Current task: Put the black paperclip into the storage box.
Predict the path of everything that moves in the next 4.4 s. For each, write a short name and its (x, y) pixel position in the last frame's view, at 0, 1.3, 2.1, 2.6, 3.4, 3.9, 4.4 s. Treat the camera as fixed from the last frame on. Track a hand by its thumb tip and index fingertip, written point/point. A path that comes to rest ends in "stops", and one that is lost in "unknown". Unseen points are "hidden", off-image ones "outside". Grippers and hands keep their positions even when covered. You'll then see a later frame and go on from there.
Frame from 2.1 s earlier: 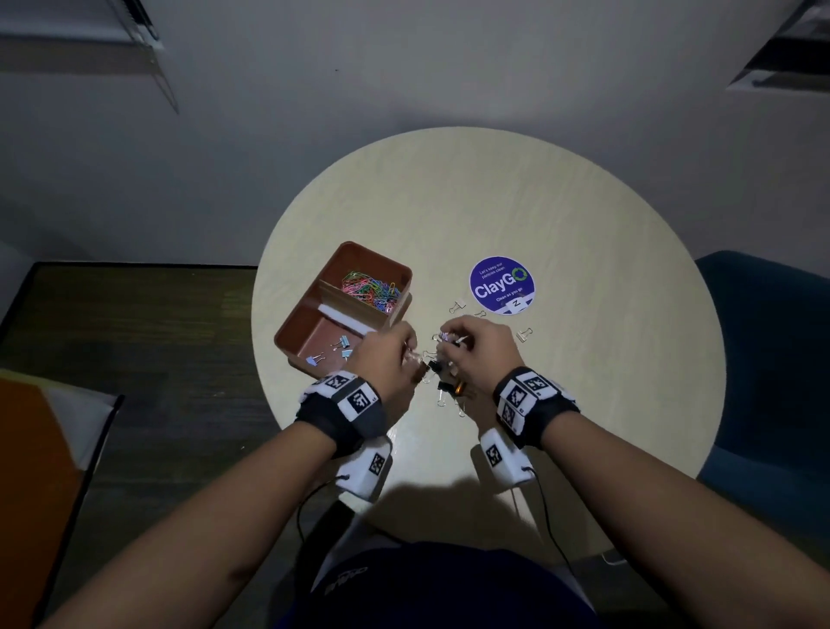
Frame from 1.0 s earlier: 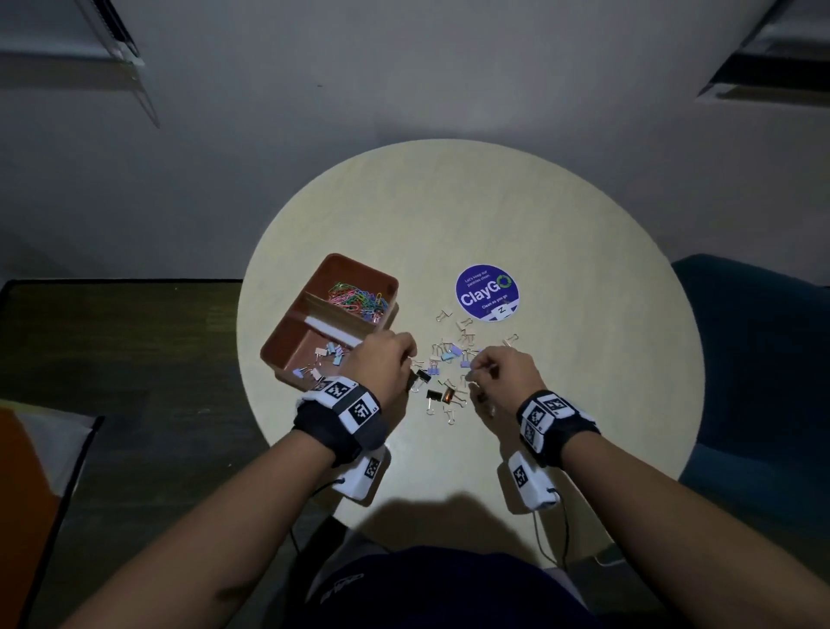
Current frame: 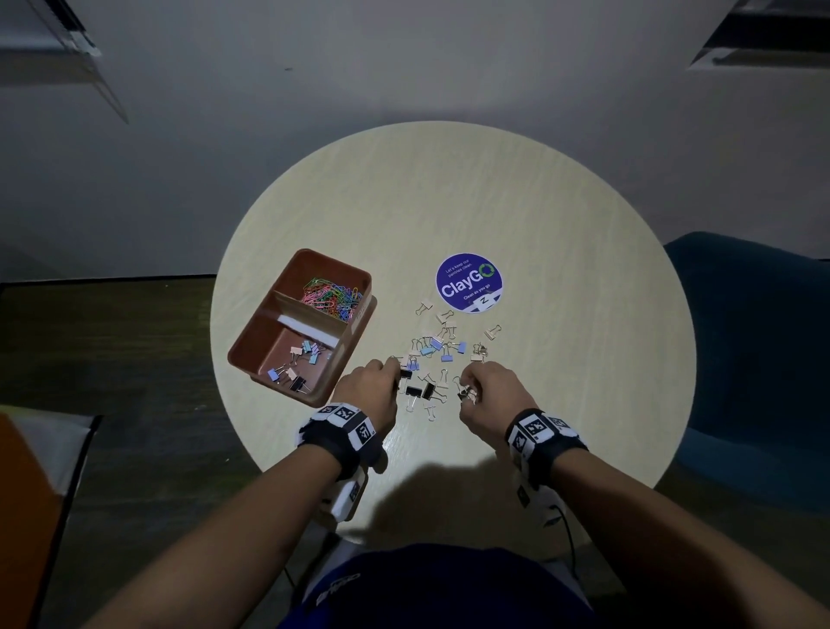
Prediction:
black binder clip: (406, 374) hidden (285, 329) hidden hidden hidden hidden
small black binder clip: (464, 392) (469, 389) (330, 331) hidden hidden hidden hidden
left hand: (388, 393)/(393, 374) (395, 410)/(396, 391) (290, 330)/(281, 320) (341, 333)/(342, 334) (413, 405)/(424, 396) (397, 405)/(408, 398) (389, 403)/(401, 393)
right hand: (468, 400)/(464, 386) (469, 397)/(462, 389) (328, 342)/(321, 326) (423, 348)/(414, 349) (493, 399)/(493, 382) (491, 398)/(492, 378) (481, 390)/(481, 384)

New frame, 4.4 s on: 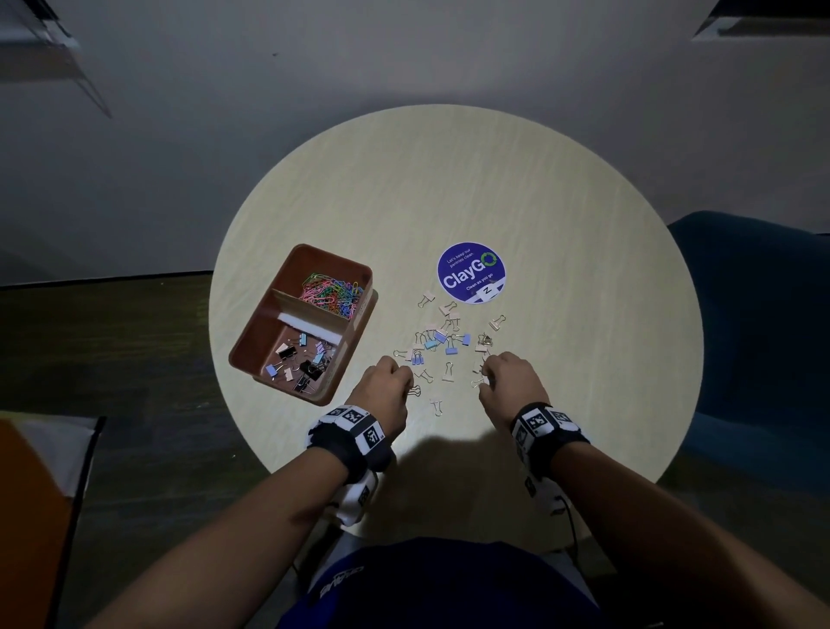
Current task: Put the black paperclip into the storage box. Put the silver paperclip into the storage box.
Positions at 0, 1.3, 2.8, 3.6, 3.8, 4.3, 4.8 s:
left hand: (395, 398)/(407, 388) (332, 361)/(343, 342) (395, 397)/(406, 383) (343, 339)/(354, 336) (395, 355)/(404, 355) (414, 382)/(418, 359) (379, 366)/(387, 356)
right hand: (488, 382)/(487, 376) (431, 362)/(419, 363) (444, 409)/(447, 402) (431, 342)/(422, 345) (476, 365)/(467, 370) (446, 378)/(441, 358) (445, 373)/(441, 359)

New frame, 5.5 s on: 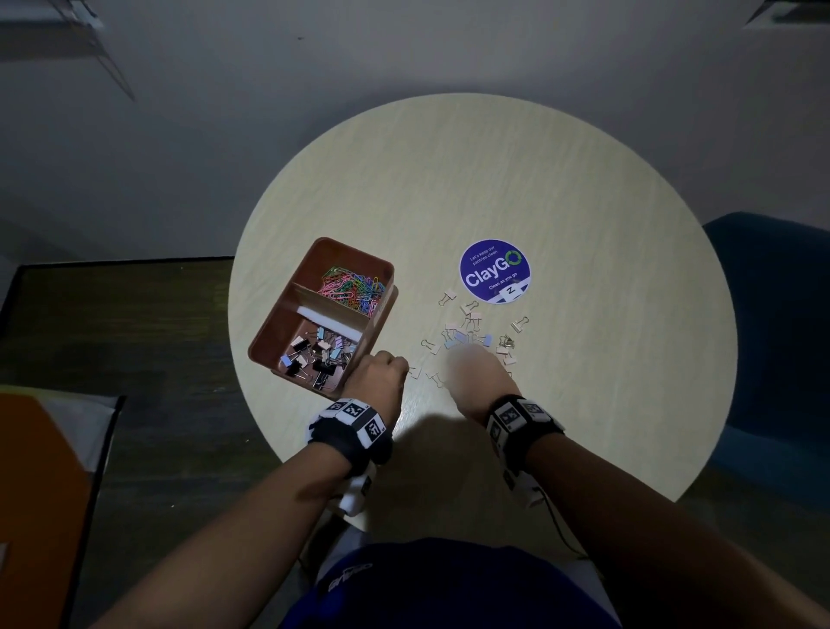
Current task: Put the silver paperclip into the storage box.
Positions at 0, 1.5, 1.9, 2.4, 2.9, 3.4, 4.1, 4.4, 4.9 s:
patterned binder clip: (506, 344) (506, 344) (506, 344) (506, 344) (506, 344) (506, 344) (505, 343) (515, 347) (409, 330)
left hand: (389, 382)/(400, 371) (412, 380)/(416, 373) (418, 372)/(424, 368) (306, 337)/(304, 323) (430, 358)/(432, 363) (438, 356)/(437, 344) (442, 371)/(446, 354) (434, 378)/(440, 365) (368, 325)/(369, 317)
right hand: (449, 379)/(452, 363) (450, 391)/(443, 372) (442, 389)/(439, 376) (336, 340)/(336, 328) (482, 365)/(478, 364) (505, 378)/(504, 378) (510, 343)/(507, 340) (520, 350)/(515, 351) (406, 336)/(404, 331)

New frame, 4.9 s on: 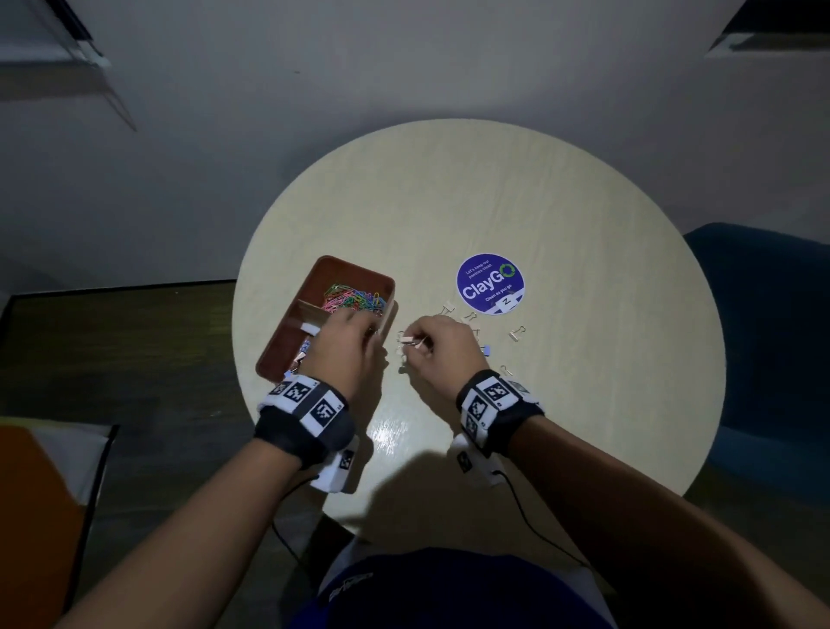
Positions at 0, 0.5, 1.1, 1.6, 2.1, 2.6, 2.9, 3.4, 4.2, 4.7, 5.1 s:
lavender binder clip: hidden hidden (475, 359) (456, 375) (436, 390) (441, 394) (445, 396) (446, 394) (450, 381) hidden hidden
lavender binder clip: (486, 350) (486, 350) (486, 350) (486, 353) (470, 364) (471, 369) (475, 368) (476, 376) (467, 354) (352, 339) hidden
left hand: (373, 337)/(373, 329) (356, 358)/(360, 351) (463, 366)/(457, 338) (449, 359)/(448, 347) (423, 374)/(433, 364) (443, 396)/(443, 384) (449, 393)/(443, 376) (440, 393)/(445, 385) (445, 372)/(446, 373) (324, 340)/(324, 336) (352, 329)/(358, 329)
right hand: (410, 347)/(408, 342) (385, 358)/(384, 352) (508, 381)/(504, 370) (490, 357)/(484, 346) (485, 365)/(485, 361) (478, 368)/(479, 368) (480, 372)/(478, 363) (486, 377)/(485, 376) (472, 359)/(478, 357) (355, 344)/(359, 334) (409, 330)/(408, 333)

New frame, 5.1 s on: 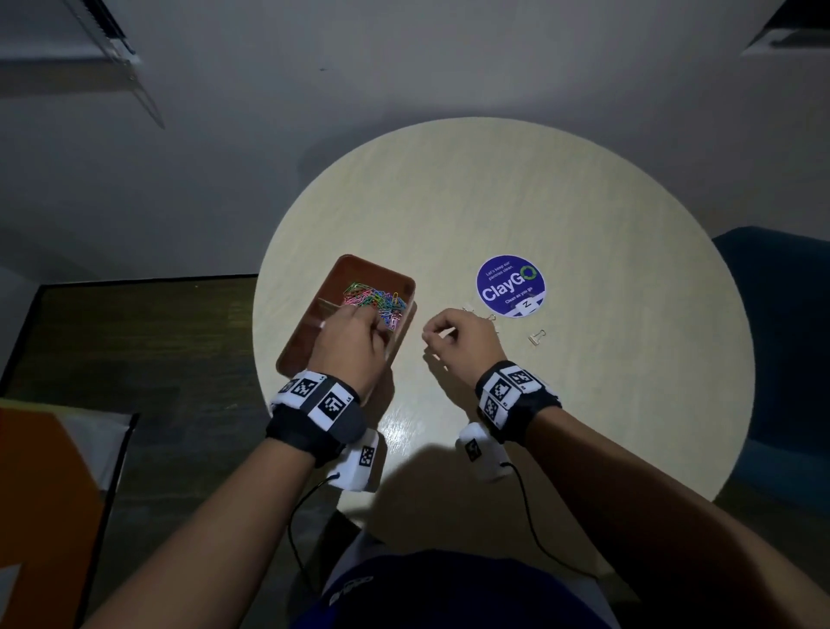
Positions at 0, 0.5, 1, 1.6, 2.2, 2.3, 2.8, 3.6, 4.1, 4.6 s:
pale pink binder clip: (537, 337) (531, 343) (525, 349) (495, 332) (504, 337) (505, 337) (513, 339) (517, 339) (432, 316) (359, 348)
pale pink binder clip: (486, 321) (486, 321) (486, 321) (486, 321) (486, 321) (486, 321) (496, 322) (494, 337) hidden hidden
left hand: (372, 330)/(379, 330) (480, 359)/(486, 361) (471, 389)/(470, 374) (470, 350)/(468, 327) (471, 334)/(470, 320) (478, 334)/(477, 321) (486, 339)/(486, 323) (494, 342)/(491, 336) (391, 317)/(383, 312) (340, 346)/(328, 331)
right hand: (429, 332)/(428, 335) (540, 347)/(532, 332) (533, 352)/(525, 343) (506, 330)/(496, 321) (496, 343)/(508, 336) (499, 342)/(509, 333) (509, 344)/(512, 335) (514, 341)/(518, 334) (430, 321)/(433, 311) (354, 358)/(348, 335)

